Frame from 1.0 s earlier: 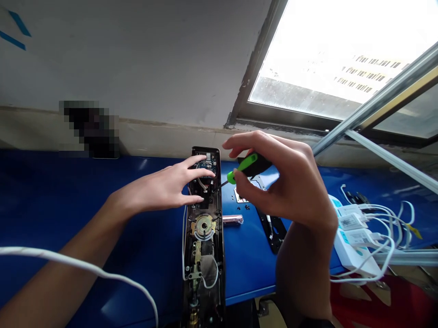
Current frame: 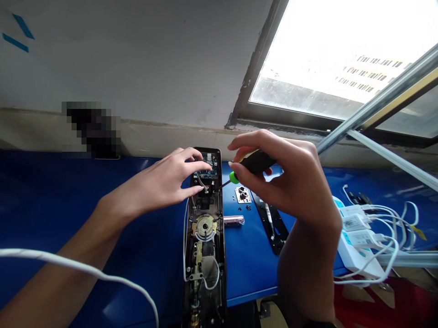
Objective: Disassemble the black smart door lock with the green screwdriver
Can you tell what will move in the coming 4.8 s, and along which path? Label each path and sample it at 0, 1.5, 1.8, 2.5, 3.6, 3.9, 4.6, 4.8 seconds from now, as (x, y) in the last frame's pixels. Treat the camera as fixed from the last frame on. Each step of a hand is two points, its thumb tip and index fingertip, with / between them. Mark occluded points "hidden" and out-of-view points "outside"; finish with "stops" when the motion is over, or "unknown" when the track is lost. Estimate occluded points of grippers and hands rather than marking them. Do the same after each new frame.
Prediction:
green and black screwdriver: (248, 168) (273, 154) (287, 163) (294, 170) (283, 137) (248, 135) (238, 138) (237, 140)
left hand: (204, 187)/(210, 170) (217, 194)/(217, 187) (217, 191)/(216, 195) (237, 187)/(238, 192) (209, 178)/(211, 170) (207, 184)/(210, 177) (211, 188)/(215, 182) (212, 189)/(216, 184)
right hand: (239, 171)/(230, 156) (265, 158)/(264, 138) (280, 168)/(274, 143) (291, 175)/(277, 155) (273, 137)/(285, 105) (238, 140)/(242, 117) (232, 141)/(229, 123) (231, 141)/(227, 129)

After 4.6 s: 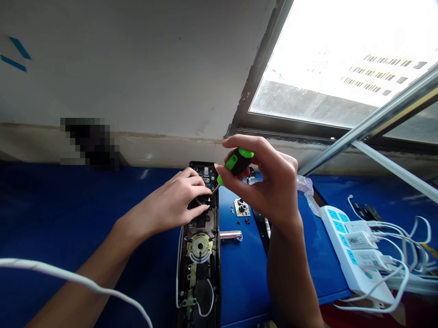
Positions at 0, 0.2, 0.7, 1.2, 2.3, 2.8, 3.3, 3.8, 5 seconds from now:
green and black screwdriver: (233, 166) (232, 168) (232, 179) (236, 184) (236, 178) (238, 178) stops
left hand: (208, 206)/(212, 199) (209, 208)/(213, 201) (207, 212)/(208, 166) (210, 212)/(213, 174) (208, 213)/(212, 176) stops
right hand: (227, 168)/(223, 151) (225, 169)/(221, 157) (212, 175)/(224, 175) (230, 182)/(214, 167) (232, 181)/(218, 149) (230, 180)/(220, 151) (235, 178)/(221, 153) (234, 180)/(223, 157) (230, 179)/(228, 172)

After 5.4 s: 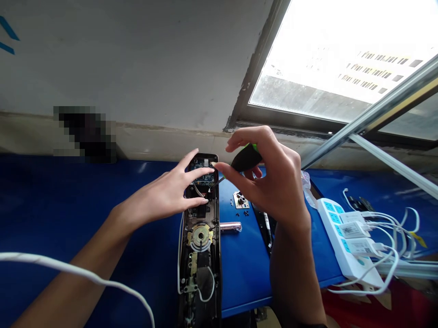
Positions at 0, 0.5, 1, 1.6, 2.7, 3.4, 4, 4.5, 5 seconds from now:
green and black screwdriver: (242, 161) (242, 162) (240, 162) (295, 154) (301, 176) (307, 186) (310, 188) (307, 188) (303, 188)
left hand: (207, 201)/(211, 168) (206, 201)/(211, 169) (207, 202)/(212, 170) (224, 192)/(224, 184) (232, 198)/(236, 202) (249, 214)/(250, 219) (247, 212)/(249, 217) (247, 211)/(248, 219) (236, 197)/(236, 202)
right hand: (229, 164)/(229, 150) (234, 166)/(227, 142) (234, 170)/(228, 145) (278, 157)/(299, 138) (297, 182)/(287, 161) (303, 192)/(294, 174) (307, 195)/(297, 176) (304, 195)/(294, 176) (299, 194)/(289, 176)

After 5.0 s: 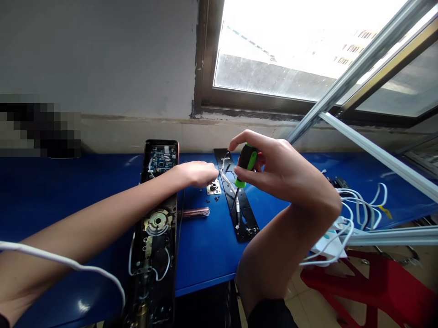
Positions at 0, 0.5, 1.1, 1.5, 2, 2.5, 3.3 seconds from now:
green and black screwdriver: (244, 166) (242, 166) (235, 164) (203, 149) (116, 140) (106, 147) (111, 160)
left hand: (202, 184)/(202, 188) (199, 186)/(203, 188) (199, 183)/(203, 185) (157, 175)/(161, 171) (132, 177)/(141, 176) (134, 195)/(152, 184) unknown
right hand: (240, 172)/(231, 154) (237, 173)/(228, 156) (232, 171)/(222, 153) (199, 160)/(188, 128) (115, 153)/(101, 113) (110, 156)/(86, 124) (80, 163)/(104, 153)

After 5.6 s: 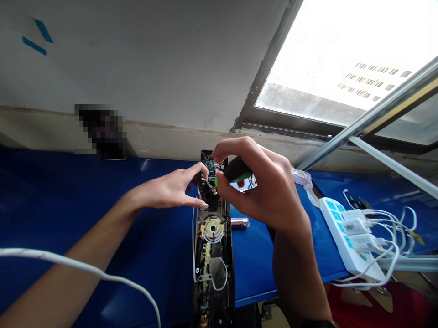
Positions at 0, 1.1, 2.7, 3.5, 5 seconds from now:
green and black screwdriver: (233, 172) (233, 171) (231, 169) (231, 167) (278, 155)
left hand: (208, 204)/(209, 182) (207, 205)/(208, 184) (207, 205)/(207, 185) (204, 203)/(205, 186) (217, 193)/(214, 193)
right hand: (229, 174)/(214, 160) (224, 173)/(216, 159) (223, 174)/(215, 163) (222, 175)/(216, 145) (262, 156)/(282, 137)

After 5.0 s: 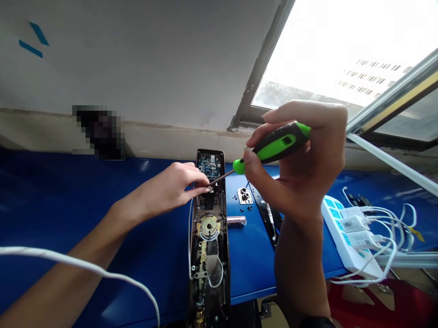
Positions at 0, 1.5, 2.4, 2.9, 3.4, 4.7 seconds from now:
green and black screwdriver: (264, 151) (312, 175) (294, 162) (249, 132) (213, 141) (219, 150)
left hand: (212, 191)/(210, 191) (238, 189)/(241, 194) (225, 186)/(226, 187) (193, 171)/(195, 168) (193, 178)/(202, 178) (201, 182)/(201, 171)
right hand: (250, 153)/(265, 133) (307, 182)/(297, 157) (281, 174)/(285, 139) (239, 137)/(256, 107) (208, 147)/(206, 121) (191, 151)/(213, 145)

